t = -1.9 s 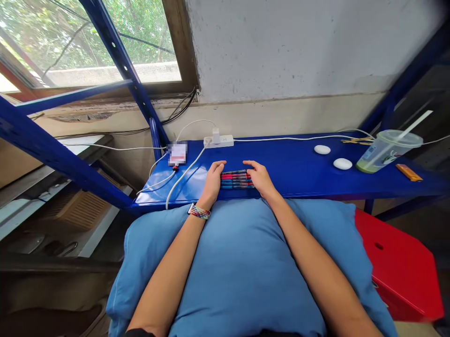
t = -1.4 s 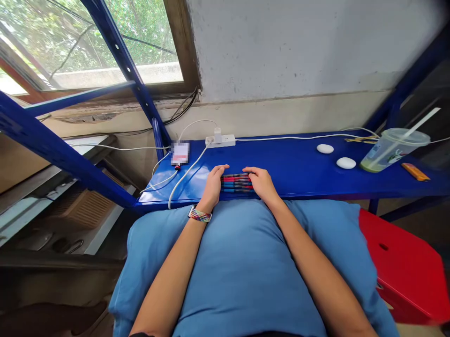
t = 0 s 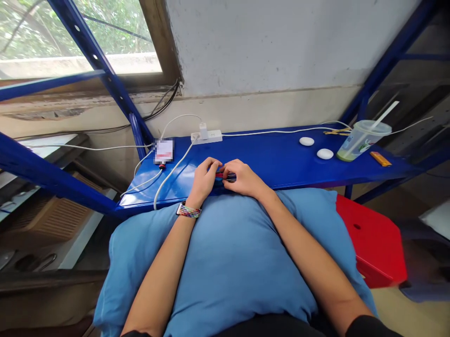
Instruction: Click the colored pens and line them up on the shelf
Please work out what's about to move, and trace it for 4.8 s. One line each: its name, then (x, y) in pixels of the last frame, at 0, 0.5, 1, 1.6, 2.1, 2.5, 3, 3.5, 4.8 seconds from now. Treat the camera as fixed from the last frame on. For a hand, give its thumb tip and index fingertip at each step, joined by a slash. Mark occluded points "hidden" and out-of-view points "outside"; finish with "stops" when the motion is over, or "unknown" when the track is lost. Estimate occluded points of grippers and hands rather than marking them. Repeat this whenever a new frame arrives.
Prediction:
blue pen with blue clip: (226, 180) (224, 169) (229, 161) (228, 158) (226, 157) stops
left hand: (217, 163)/(222, 168) (219, 165)/(221, 168) (219, 161)/(221, 162) (219, 162)/(221, 159) (218, 156)/(215, 157) (220, 157)/(215, 160) (207, 151)/(209, 165) (208, 154)/(207, 154) (218, 157)/(216, 155)
right hand: (226, 182)/(226, 182) (225, 171)/(223, 171) (240, 156)/(242, 159) (241, 156)/(243, 156) (240, 155)/(240, 155) (242, 154)/(242, 153) (245, 153)/(245, 152) (252, 150)/(252, 150) (244, 155)/(244, 154)

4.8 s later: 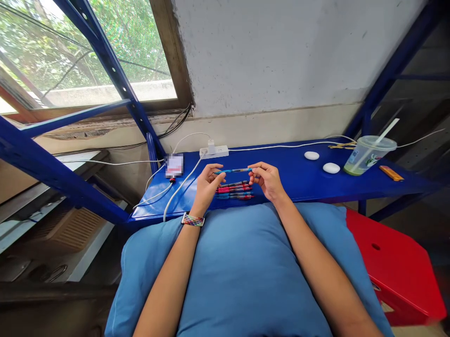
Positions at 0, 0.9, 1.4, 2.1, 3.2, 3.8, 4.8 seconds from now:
blue pen with blue clip: (234, 170) (234, 171) (235, 171) (236, 168) (237, 167) (237, 167) (234, 182)
left hand: (226, 171)/(223, 169) (225, 177)/(222, 166) (226, 171)/(224, 172) (225, 172)/(223, 169) (225, 171)/(222, 170) (224, 171)/(221, 169) (218, 183)/(224, 181)
right hand: (250, 169)/(250, 168) (249, 170)/(248, 169) (250, 170)/(249, 168) (255, 166)/(250, 160) (255, 163)/(249, 159) (252, 162)/(249, 161) (248, 178)/(240, 179)

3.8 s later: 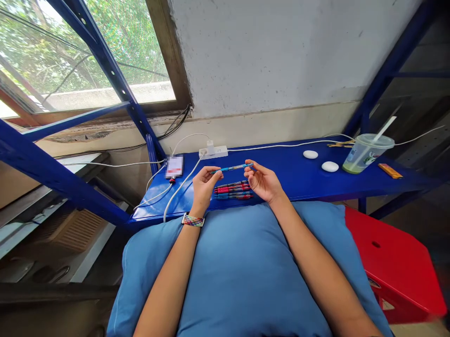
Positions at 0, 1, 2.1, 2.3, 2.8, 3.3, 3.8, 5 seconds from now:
blue pen with blue clip: (233, 168) (232, 182) (231, 185) stops
blue pen with red clip: (233, 197) (233, 197) (233, 197) (233, 197) (233, 197) (233, 197) (229, 199) (232, 175)
left hand: (223, 171)/(220, 170) (218, 184)/(224, 182) (218, 181)/(222, 177) (220, 175)/(224, 172) (219, 176)/(226, 177) (218, 177)/(225, 179) (216, 176)/(222, 178) (225, 176)/(226, 175)
right hand: (251, 162)/(247, 161) (247, 178)/(239, 179) (246, 178)/(241, 176) (244, 175)/(238, 171) (241, 179)/(234, 178) (242, 180)/(236, 183) (233, 198)/(234, 201) (238, 175)/(240, 173)

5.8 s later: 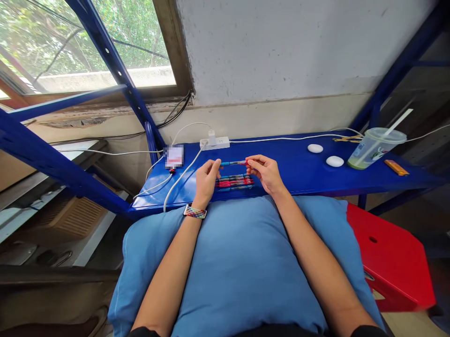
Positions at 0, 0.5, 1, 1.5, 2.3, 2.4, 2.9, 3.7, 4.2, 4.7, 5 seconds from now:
left hand: (221, 159)/(221, 171) (225, 163)/(221, 165) (217, 160)/(214, 160) (216, 159)/(214, 163) (215, 157)/(213, 167) (215, 157)/(214, 167) (223, 161)/(220, 170) (225, 166)/(223, 159) stops
right hand: (247, 160)/(247, 160) (249, 159)/(250, 159) (253, 157)/(254, 158) (257, 155)/(258, 157) (258, 151)/(260, 159) (258, 151)/(261, 159) (249, 159)/(251, 162) (248, 160)/(249, 162) (248, 158)/(249, 160) (254, 156)/(247, 155) (256, 155)/(249, 153)

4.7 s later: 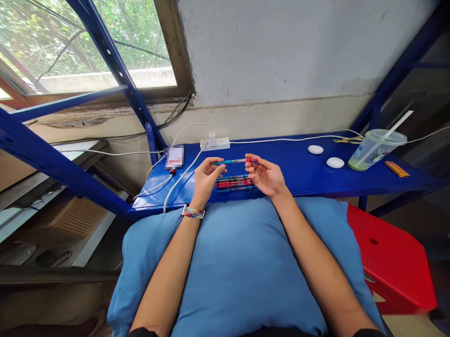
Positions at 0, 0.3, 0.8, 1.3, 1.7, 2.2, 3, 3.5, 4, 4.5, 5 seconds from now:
blue pen with red clip: (234, 161) (235, 161) (236, 162) (234, 161) (235, 161) (236, 160) (235, 160) (236, 160) (237, 161) (234, 164) (235, 173)
left hand: (226, 165)/(223, 162) (227, 166)/(224, 162) (228, 166)/(225, 162) (228, 166)/(225, 162) (228, 165)/(224, 162) (227, 164)/(223, 161) (226, 164)/(223, 161) (225, 163)/(222, 161) (228, 166)/(225, 163) (222, 167)/(222, 163) (219, 175)/(224, 174)
right hand: (255, 157)/(247, 156) (256, 156)/(249, 154) (257, 156)/(253, 157) (259, 155)/(250, 153) (257, 156)/(251, 155) (256, 155)/(252, 154) (256, 157)/(252, 153) (256, 156)/(250, 151) (257, 155)/(254, 152) (247, 164)/(244, 163) (246, 171)/(241, 172)

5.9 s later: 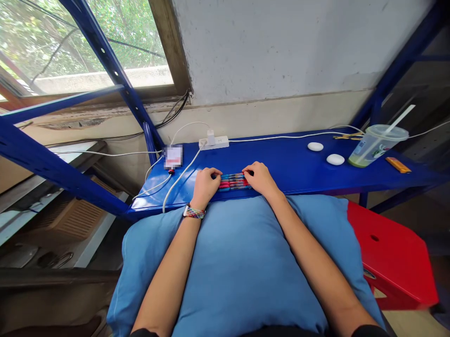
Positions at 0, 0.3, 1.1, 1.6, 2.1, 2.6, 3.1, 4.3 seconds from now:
blue pen with dark clip: (234, 188) (234, 188) (234, 188) (234, 188) (230, 182) (226, 167) (228, 158) (227, 161)
left hand: (217, 177)/(223, 176) (219, 170)/(221, 169) (220, 169)/(226, 171) (218, 169)/(223, 171) (219, 166)/(225, 171) (221, 163)/(223, 170) (216, 160)/(220, 170) (211, 157)/(213, 176)
right hand: (246, 171)/(240, 173) (249, 166)/(243, 165) (244, 169)/(238, 169) (233, 190)/(233, 192) (236, 184)/(235, 184) (234, 167)/(231, 169) (238, 156)/(240, 157) (242, 159)/(245, 159)

